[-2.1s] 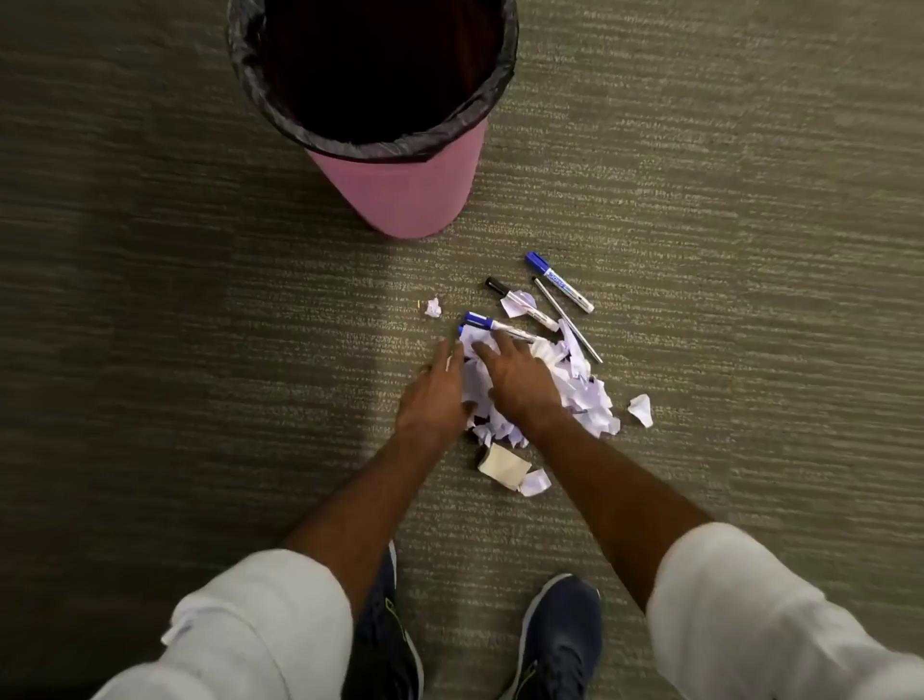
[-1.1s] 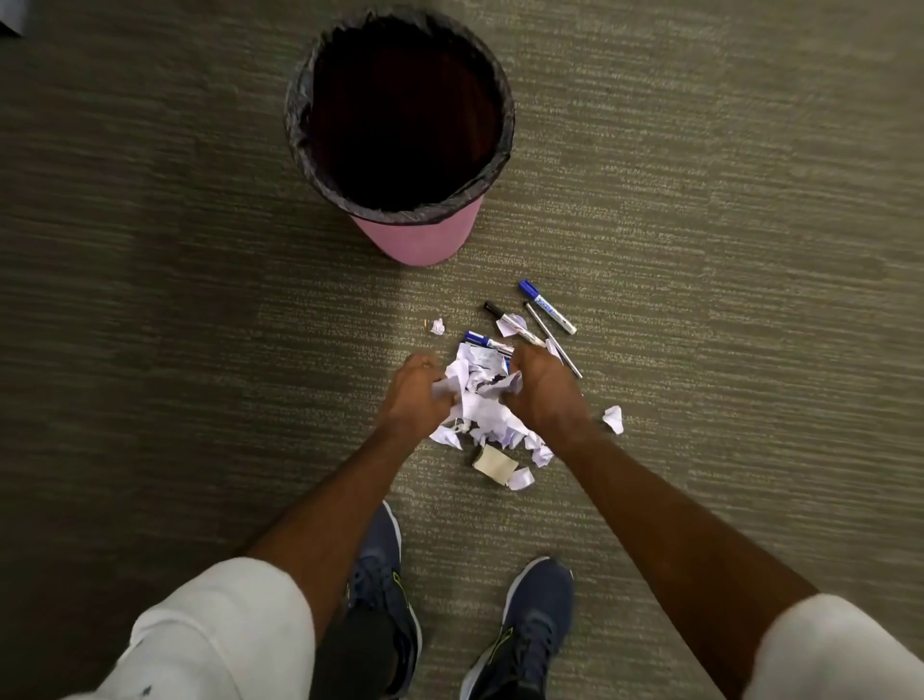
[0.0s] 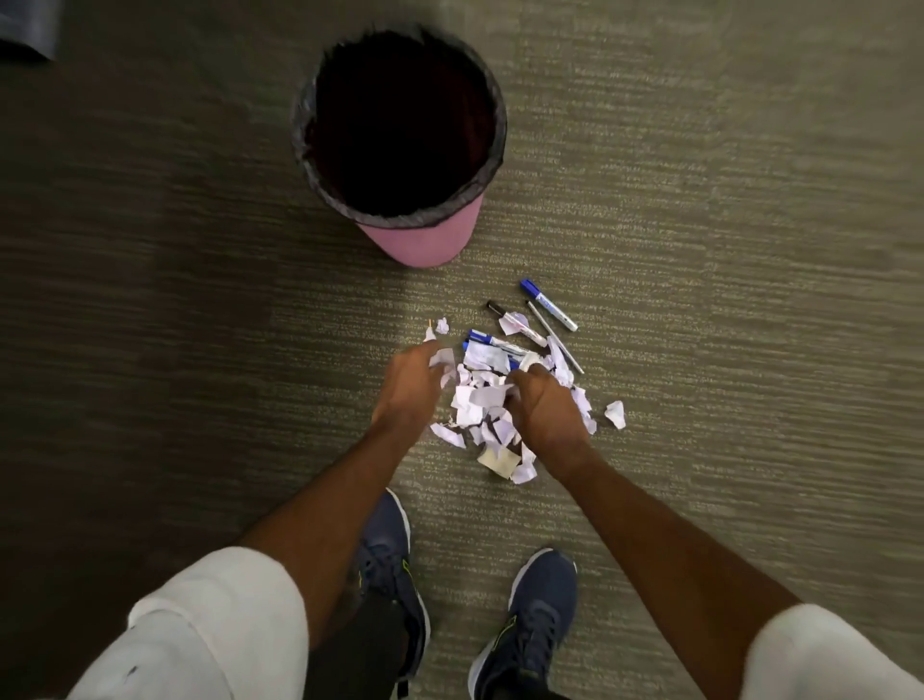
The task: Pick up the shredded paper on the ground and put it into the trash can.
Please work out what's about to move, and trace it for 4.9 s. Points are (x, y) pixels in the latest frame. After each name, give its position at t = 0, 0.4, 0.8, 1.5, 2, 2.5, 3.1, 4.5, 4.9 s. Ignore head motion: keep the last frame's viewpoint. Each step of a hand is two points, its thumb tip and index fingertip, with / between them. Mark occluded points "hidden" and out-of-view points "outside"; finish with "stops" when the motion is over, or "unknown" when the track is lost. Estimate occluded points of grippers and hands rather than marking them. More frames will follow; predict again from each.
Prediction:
handful of white paper scraps: (479, 384) (436, 240) (388, 162) (401, 203) stops
handful of white paper scraps: hidden hidden hidden (485, 400) (485, 400) (498, 412) (491, 391) (416, 182) (433, 193)
left hand: (441, 363)/(451, 366) (371, 222)/(354, 169) (322, 135)/(296, 107) (425, 365)/(439, 360) (444, 442)/(476, 398) (474, 417)/(492, 398) (445, 382)/(463, 364) (350, 123)/(345, 108) (359, 135)/(360, 119)
right hand: (516, 388)/(513, 382) (464, 244)/(488, 244) (376, 134)/(383, 123) (502, 391)/(505, 363) (529, 434)/(511, 386) (526, 429)/(512, 400) (521, 390)/(523, 386) (421, 114)/(436, 110) (457, 165)/(458, 159)

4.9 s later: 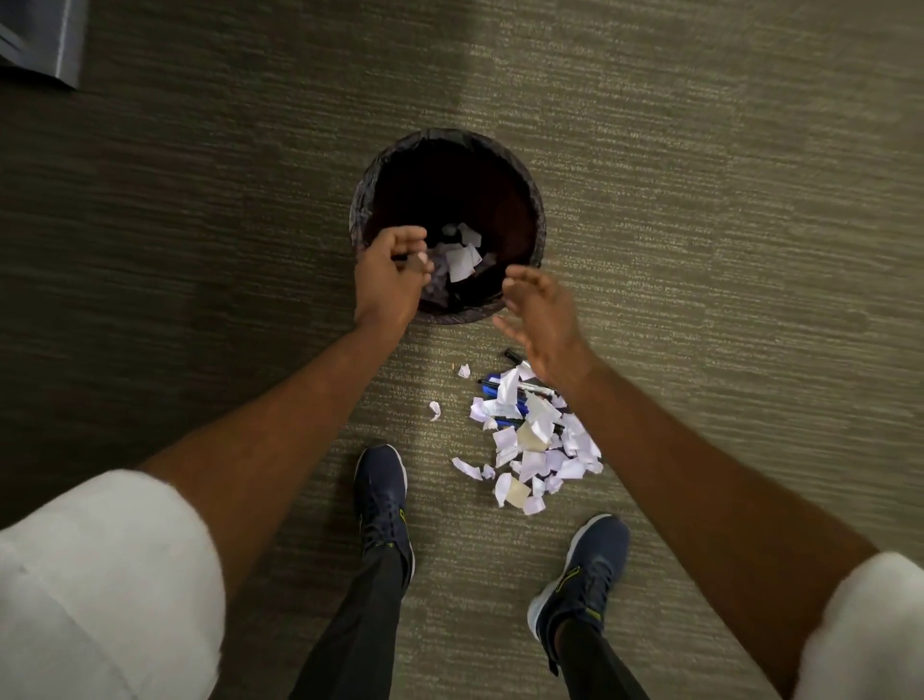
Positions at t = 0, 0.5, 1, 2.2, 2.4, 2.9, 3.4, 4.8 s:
handful of white paper scraps: hidden (555, 445) (555, 445) (577, 469) (573, 472) (560, 477) (570, 481) (440, 231)
left hand: (421, 257)/(420, 237) (480, 424)/(483, 403) (504, 440)/(510, 404) (528, 478)/(535, 476) (513, 482)/(524, 476) (509, 460)/(520, 456) (503, 458)/(507, 438) (404, 205)/(411, 209)
right hand: (507, 286)/(506, 275) (536, 469)/(544, 439) (550, 426)/(524, 393) (562, 461)/(588, 443) (555, 460)/(581, 444) (556, 457)/(570, 444) (558, 471)/(575, 461) (480, 224)/(492, 205)

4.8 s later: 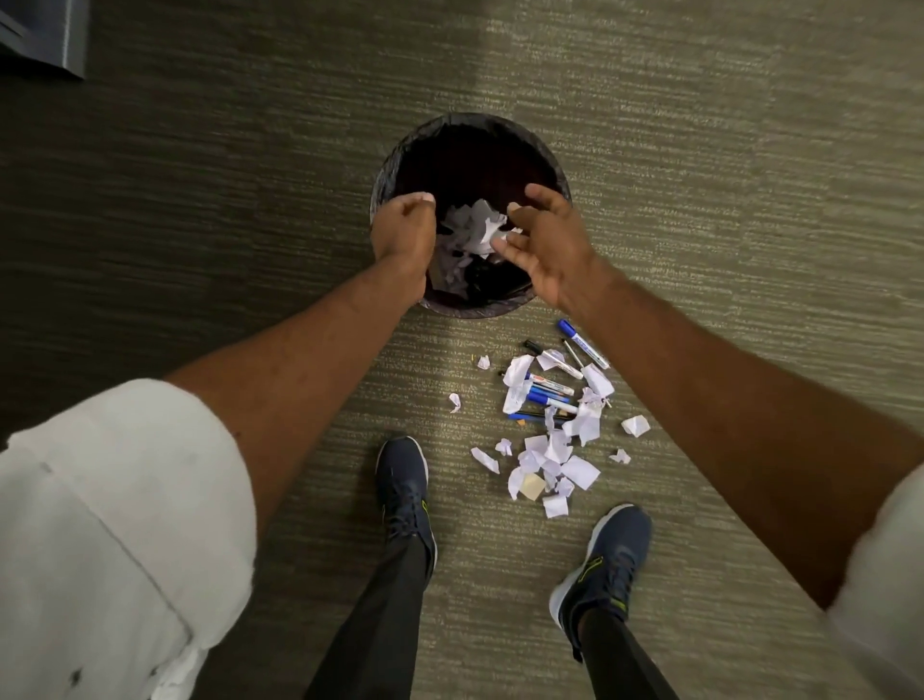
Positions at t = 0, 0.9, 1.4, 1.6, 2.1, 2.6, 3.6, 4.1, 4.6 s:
handful of white and tan paper scraps: (543, 468) (543, 468) (535, 453) (532, 446) (526, 454) (525, 448) (478, 259) (469, 250) (469, 250)
left hand: (430, 196)/(436, 200) (544, 526)/(509, 454) (539, 478)/(522, 439) (526, 463)/(530, 439) (522, 449)/(527, 444) (528, 445)/(523, 439) (458, 233)/(419, 233) (430, 263)/(421, 250) (483, 419)/(478, 412)
right hand: (510, 215)/(521, 195) (555, 498)/(602, 480) (545, 436)/(578, 435) (545, 441)/(568, 428) (546, 446)/(544, 438) (533, 455)/(530, 447) (512, 274)/(501, 258) (550, 292)/(542, 280) (550, 462)/(572, 455)

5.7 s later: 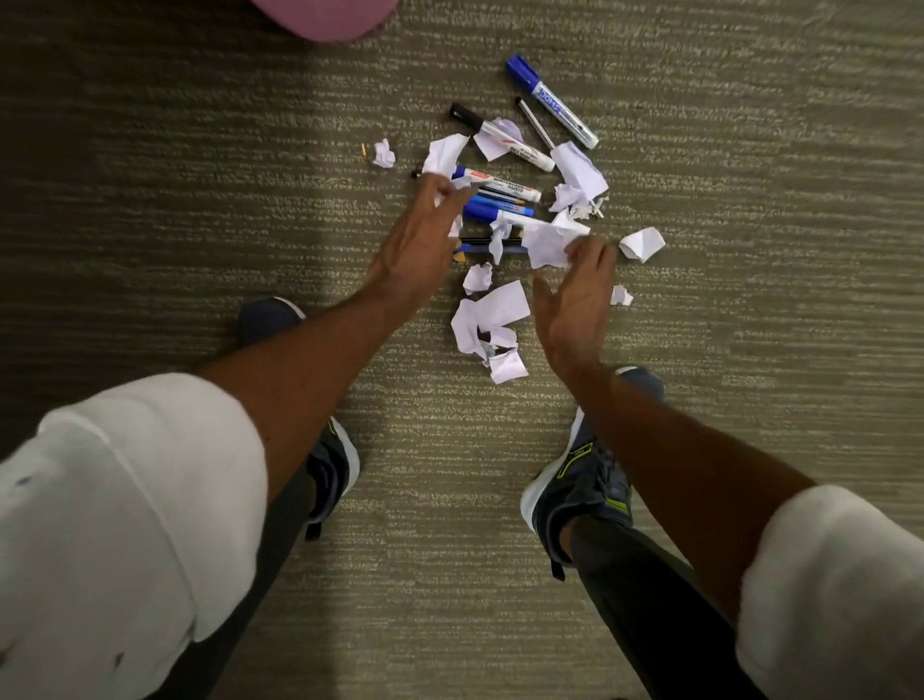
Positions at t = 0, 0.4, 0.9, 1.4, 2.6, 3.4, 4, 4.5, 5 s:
bunch of torn white paper: (445, 166) (447, 161) (376, 148) (366, 129) outside outside outside hidden hidden
small bunch of white paper scraps: (552, 241) (539, 241) (607, 300) (564, 306) (420, 101) outside outside hidden hidden
bunch of white paper scraps: (489, 326) (489, 326) (489, 326) (489, 326) (489, 326) (489, 326) (489, 326) (497, 323) (501, 311)
left hand: (445, 236)/(469, 181) (439, 225)/(468, 157) (385, 182)/(391, 168) (378, 159)/(380, 122) (288, 39)/(275, 23) outside (362, 167)/(358, 122) (448, 352)/(486, 317) (497, 324)/(522, 295)
right hand: (537, 268)/(569, 247) (538, 249)/(544, 205) (601, 299)/(621, 289) (559, 302)/(576, 277) (392, 78)/(421, 53) outside (491, 234)/(498, 189) (523, 411)/(510, 346) (504, 361)/(485, 333)

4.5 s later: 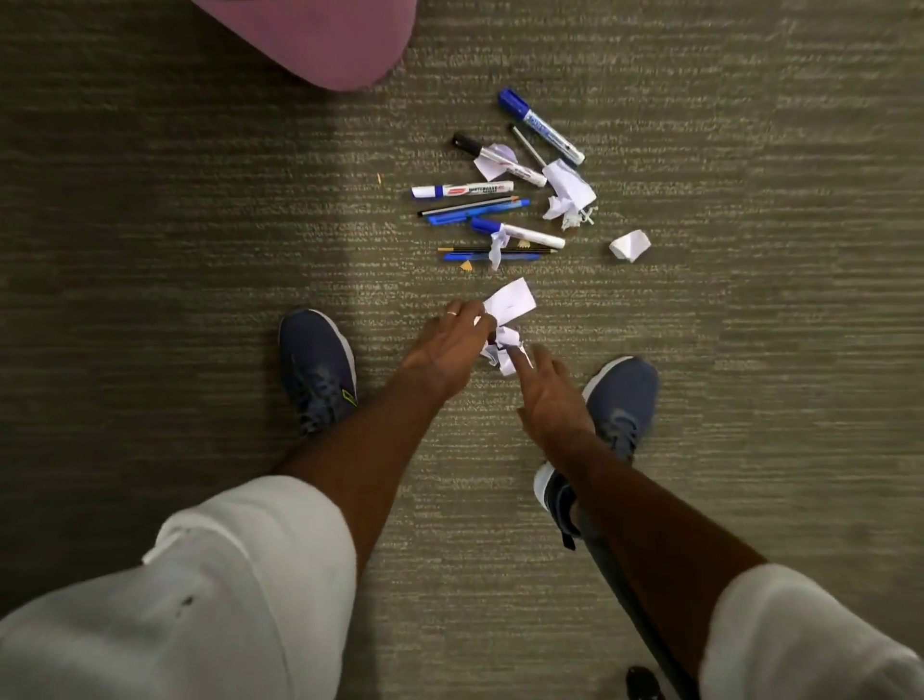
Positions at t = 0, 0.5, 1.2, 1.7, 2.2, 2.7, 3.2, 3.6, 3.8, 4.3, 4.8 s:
bunch of white paper scraps: (502, 323) (507, 313) (502, 315) (499, 317) (493, 310) (474, 367) (477, 353) (403, 232) outside outside outside
crumpled bunch of white paper: (567, 191) (567, 191) (567, 191) (561, 197) (567, 176) (493, 263) (500, 266) (472, 214) outside outside outside
left hand: (460, 351)/(492, 319) (503, 324)/(525, 297) (483, 326)/(517, 291) (477, 314)/(509, 298) (481, 310)/(497, 293) (464, 360)/(494, 342) (467, 348)/(478, 337) (428, 239)/(407, 226) outside outside outside
right hand: (529, 400)/(515, 344) (510, 357)/(493, 333) (623, 254)/(628, 232) (567, 205)/(569, 190) (569, 170)/(565, 168) (487, 263)/(503, 248) (488, 264)/(509, 241) (458, 207)/(478, 189) outside outside (396, 12)/outside

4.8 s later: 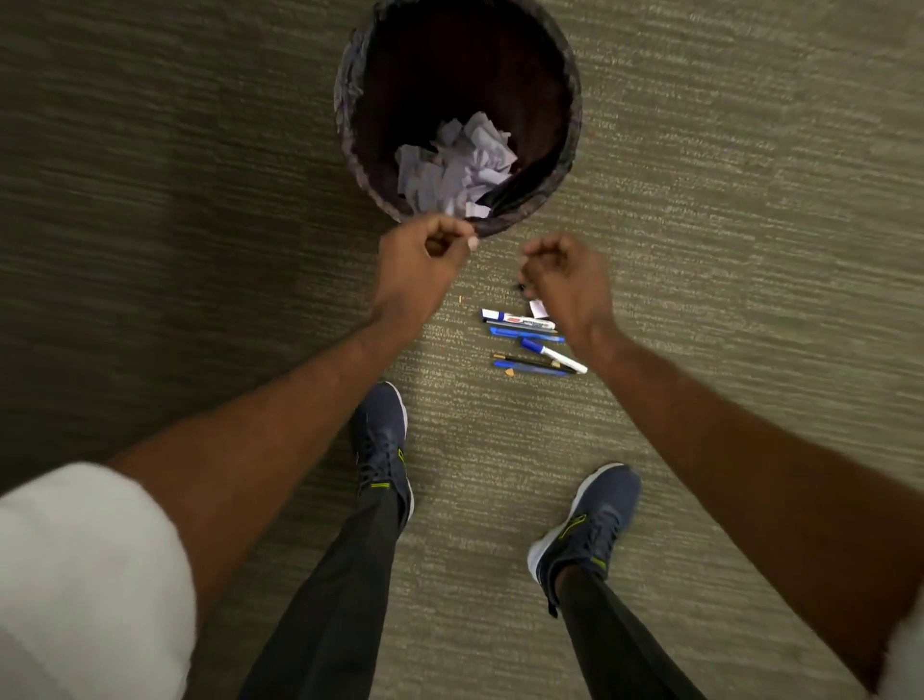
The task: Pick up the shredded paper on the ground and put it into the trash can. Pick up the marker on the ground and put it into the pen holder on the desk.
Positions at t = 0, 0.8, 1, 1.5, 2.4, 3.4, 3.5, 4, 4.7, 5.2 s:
small white paper scrap: (539, 307) (539, 307) (541, 311) (551, 328) (598, 360) (570, 380) (570, 380) (586, 340) (586, 385) (540, 348)
left hand: (473, 242)/(468, 234) (518, 388)/(497, 373) (521, 379)/(500, 368) (515, 366)/(510, 363) (505, 378)/(510, 375) (458, 326)/(458, 321) (456, 309)/(453, 303) (465, 288)/(461, 292) (441, 302)/(438, 305) (461, 299)/(462, 301)
right hand: (530, 267)/(528, 256) (546, 310)/(543, 295) (540, 318)/(545, 296) (568, 318)/(560, 310) (598, 347)/(593, 331) (564, 368)/(550, 355) (563, 366)/(558, 359) (593, 324)/(590, 321) (591, 365)/(592, 366) (543, 330)/(544, 328)

